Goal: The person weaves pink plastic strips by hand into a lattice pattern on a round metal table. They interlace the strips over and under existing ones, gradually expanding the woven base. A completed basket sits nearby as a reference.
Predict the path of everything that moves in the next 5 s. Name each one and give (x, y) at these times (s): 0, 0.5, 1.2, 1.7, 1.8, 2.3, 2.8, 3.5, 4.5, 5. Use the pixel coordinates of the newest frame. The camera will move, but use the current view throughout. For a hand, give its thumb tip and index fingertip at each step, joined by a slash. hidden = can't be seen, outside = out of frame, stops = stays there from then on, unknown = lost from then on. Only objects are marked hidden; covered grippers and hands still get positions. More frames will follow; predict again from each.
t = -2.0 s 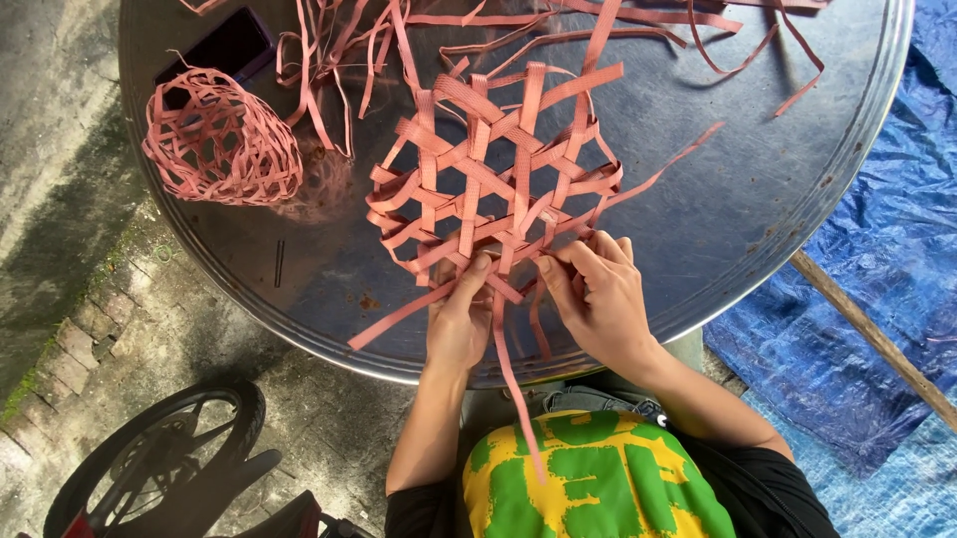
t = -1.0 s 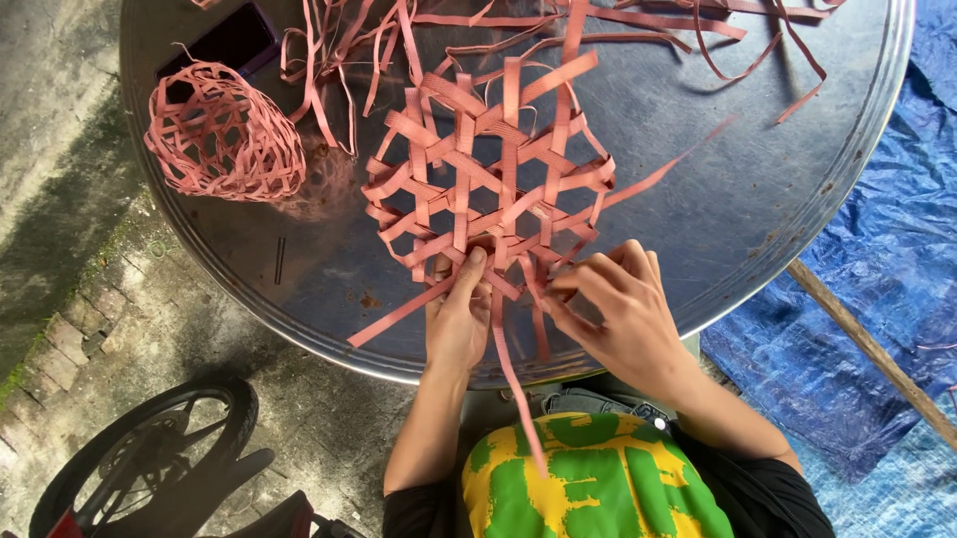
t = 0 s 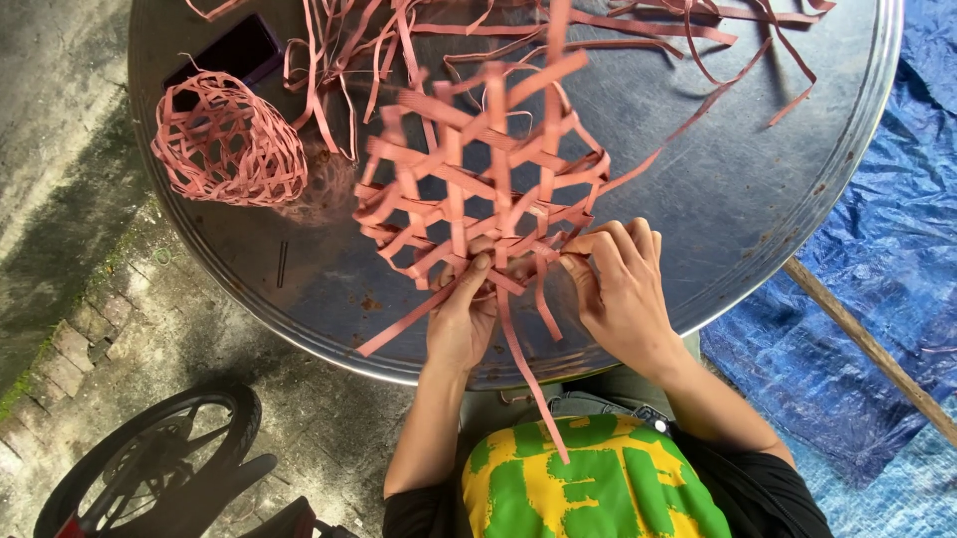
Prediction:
pink hexagonal woven lattice with loose strip ends: (481, 182) (485, 178) (511, 191) (532, 193) (527, 191) (472, 184) (469, 178) (478, 181) (480, 180) (485, 177)
left hand: (480, 263)/(476, 242) (486, 256)/(490, 239) (511, 256)/(510, 226) (517, 270)/(525, 254) (513, 263)/(519, 243) (475, 251)/(468, 226) (474, 258)/(481, 239) (484, 264)/(485, 237) (479, 273)/(474, 251) (487, 257)/(489, 234)
right hand: (566, 254)/(571, 257) (545, 253)/(546, 237) (513, 220)/(519, 238) (520, 199)/(498, 212) (510, 203)/(484, 202) (544, 269)/(548, 261) (561, 259)/(569, 254) (569, 256)/(601, 230) (555, 270)/(563, 265) (559, 268)/(561, 262)

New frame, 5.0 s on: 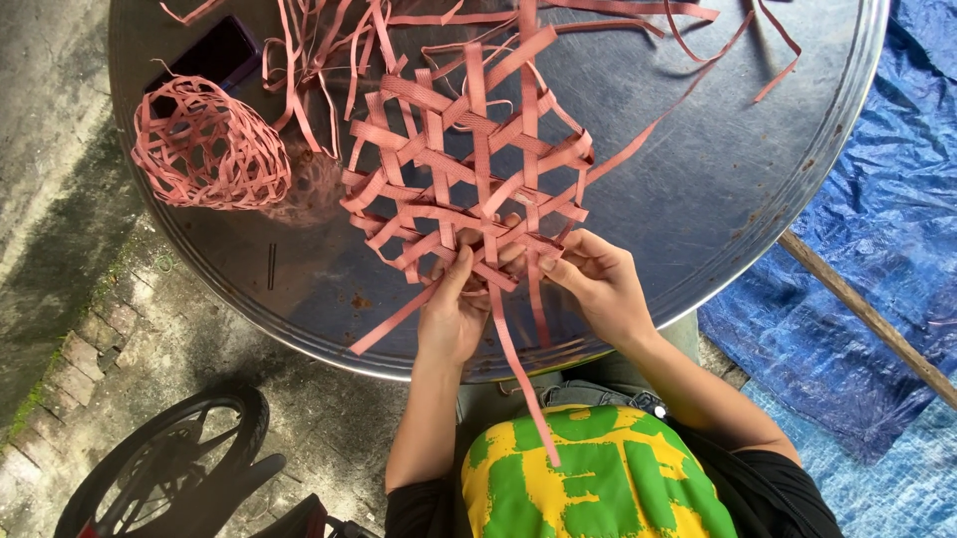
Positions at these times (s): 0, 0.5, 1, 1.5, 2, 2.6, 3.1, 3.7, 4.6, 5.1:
pink hexagonal woven lattice with loose strip ends: (464, 173) (459, 175) (458, 173) (471, 180) (474, 183) (472, 185) (478, 187) (481, 188) (461, 184) (473, 183)
left hand: (470, 253)/(471, 230) (460, 268)/(461, 250) (462, 259)/(469, 236) (468, 267)/(479, 248) (487, 273)/(500, 260) (489, 299)/(501, 270) (495, 294)/(509, 265) (490, 291)/(510, 267) (482, 265)/(476, 239) (486, 258)/(481, 230)
right hand: (541, 261)/(543, 255) (539, 264)/(542, 257) (539, 265)/(545, 262) (523, 273)/(526, 263) (537, 262)/(542, 259) (543, 261)/(551, 265) (539, 266)/(551, 273) (539, 261)/(551, 266) (531, 284)/(531, 278) (535, 277)/(534, 275)

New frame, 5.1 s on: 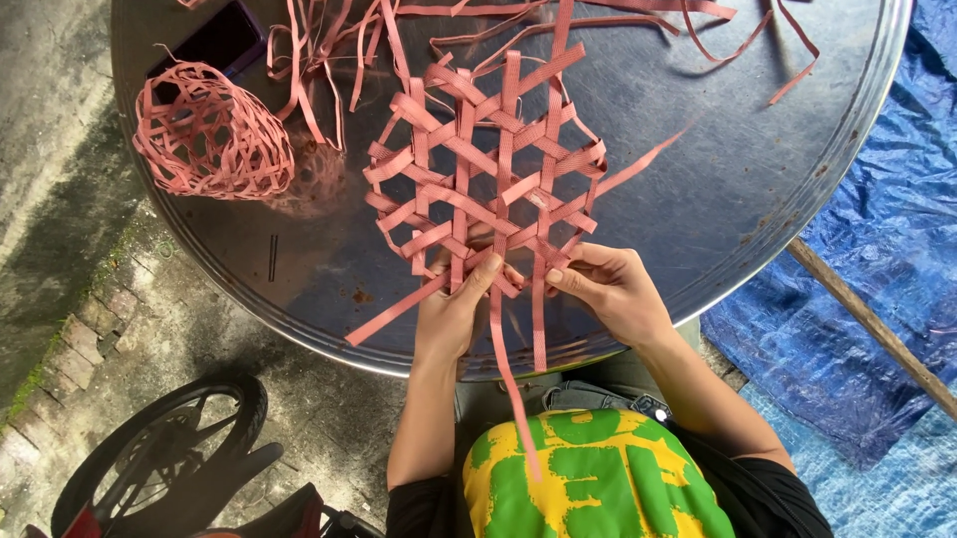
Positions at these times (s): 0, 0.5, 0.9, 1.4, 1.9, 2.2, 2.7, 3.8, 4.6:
pink hexagonal woven lattice with loose strip ends: (484, 176) (490, 170) (490, 169) (473, 159) (454, 159) (462, 157) (474, 169) (495, 171) (496, 172)
left hand: (496, 254)/(492, 225) (505, 281)/(482, 234) (502, 291)/(475, 242) (507, 269)/(481, 218) (498, 272)/(471, 225) (507, 262)/(479, 213) (510, 263)/(486, 215) (511, 279)/(496, 234) (524, 276)/(521, 237)
right hand: (545, 274)/(544, 272) (548, 264)/(548, 266) (546, 267)/(545, 261) (561, 270)/(568, 249) (563, 292)/(558, 285) (548, 264)/(549, 245) (578, 261)/(583, 257) (536, 202)/(523, 204) (527, 200)/(537, 213)

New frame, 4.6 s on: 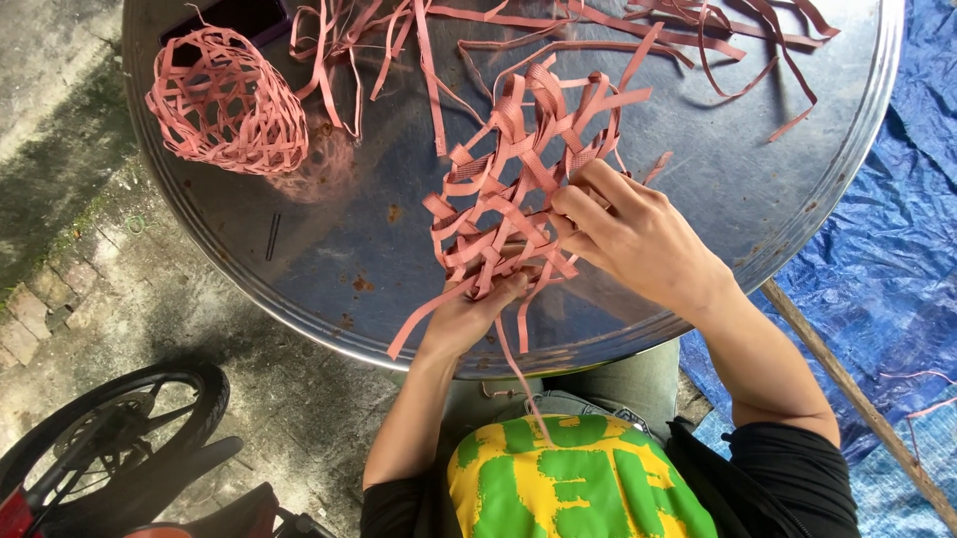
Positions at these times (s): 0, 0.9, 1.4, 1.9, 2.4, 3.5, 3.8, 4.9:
pink hexagonal woven lattice with loose strip ends: (523, 179) (513, 183) (512, 177) (528, 186) (528, 185) (501, 174) (501, 170) (545, 199)
left hand: (537, 283)/(534, 246) (519, 276)/(522, 260) (512, 279)/(509, 239) (527, 285)/(516, 266) (540, 284)/(522, 244) (492, 267)/(486, 221) (486, 263)/(479, 232) (513, 266)/(506, 235)
right hand: (558, 208)/(565, 222) (551, 234)/(542, 210) (564, 216)/(559, 213) (561, 231)/(573, 227) (572, 233)/(582, 227) (659, 213)/(679, 165) (700, 189)/(716, 155) (532, 219)/(531, 204)

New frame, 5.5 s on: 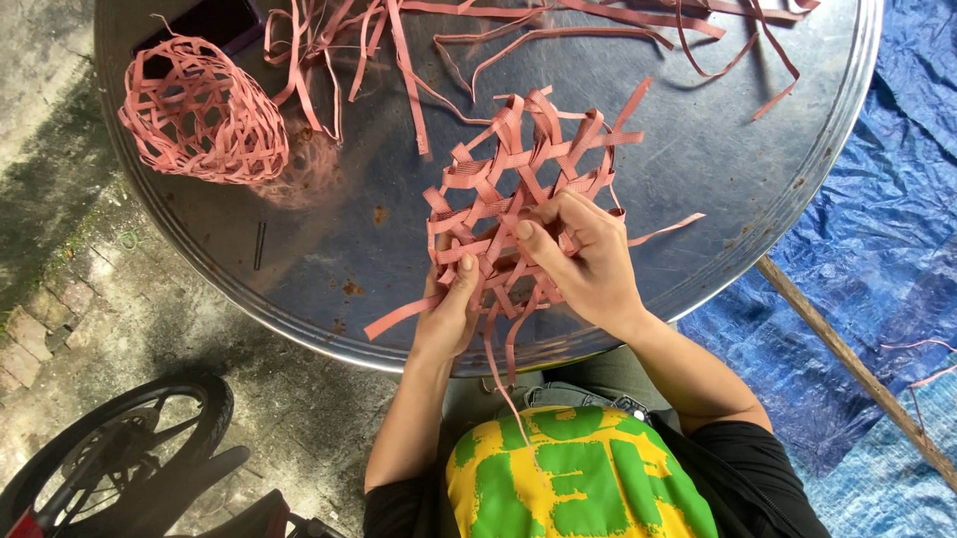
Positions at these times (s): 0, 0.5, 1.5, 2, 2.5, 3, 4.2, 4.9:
left hand: (473, 251)/(457, 237) (478, 279)/(451, 258) (493, 264)/(470, 212) (491, 272)/(467, 228) (487, 277)/(475, 237) (485, 274)/(465, 231) (484, 260)/(475, 240) (480, 254)/(489, 255)
right hand: (520, 220)/(529, 236) (523, 227)/(535, 241) (529, 233)/(538, 246) (524, 224)/(529, 238) (534, 231)/(542, 245) (531, 223)/(534, 237) (542, 206)/(542, 223) (538, 210)/(543, 225)

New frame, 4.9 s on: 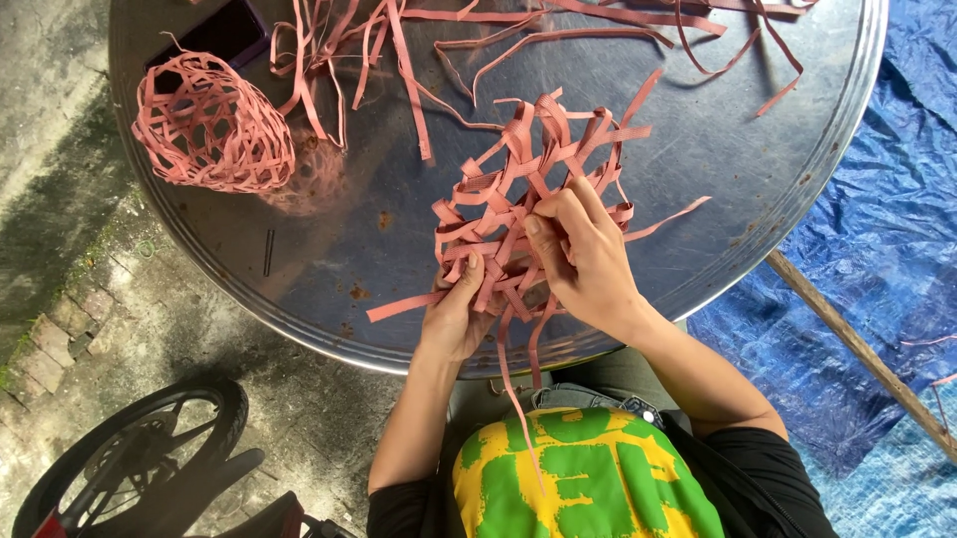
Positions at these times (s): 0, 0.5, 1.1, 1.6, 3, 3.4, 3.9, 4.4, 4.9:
pink hexagonal woven lattice with loose strip ends: (526, 203) (523, 205) (508, 205) (492, 180) (494, 198) (501, 208) (508, 208) (519, 192) (527, 186)
left hand: (480, 258)/(489, 259) (474, 266)/(481, 254) (464, 252)/(467, 246) (448, 240)/(451, 256) (409, 173)/(413, 157) (417, 191)/(417, 178) (420, 193)/(422, 178) (411, 184)/(426, 173) (423, 198)/(424, 196)
right hand: (532, 215)/(537, 229) (521, 216)/(527, 228) (546, 203)/(577, 179) (601, 243)/(601, 207) (547, 143)/(553, 141) (546, 151)/(549, 149) (544, 148)/(549, 148) (565, 131)/(564, 132) (571, 124)/(579, 127)

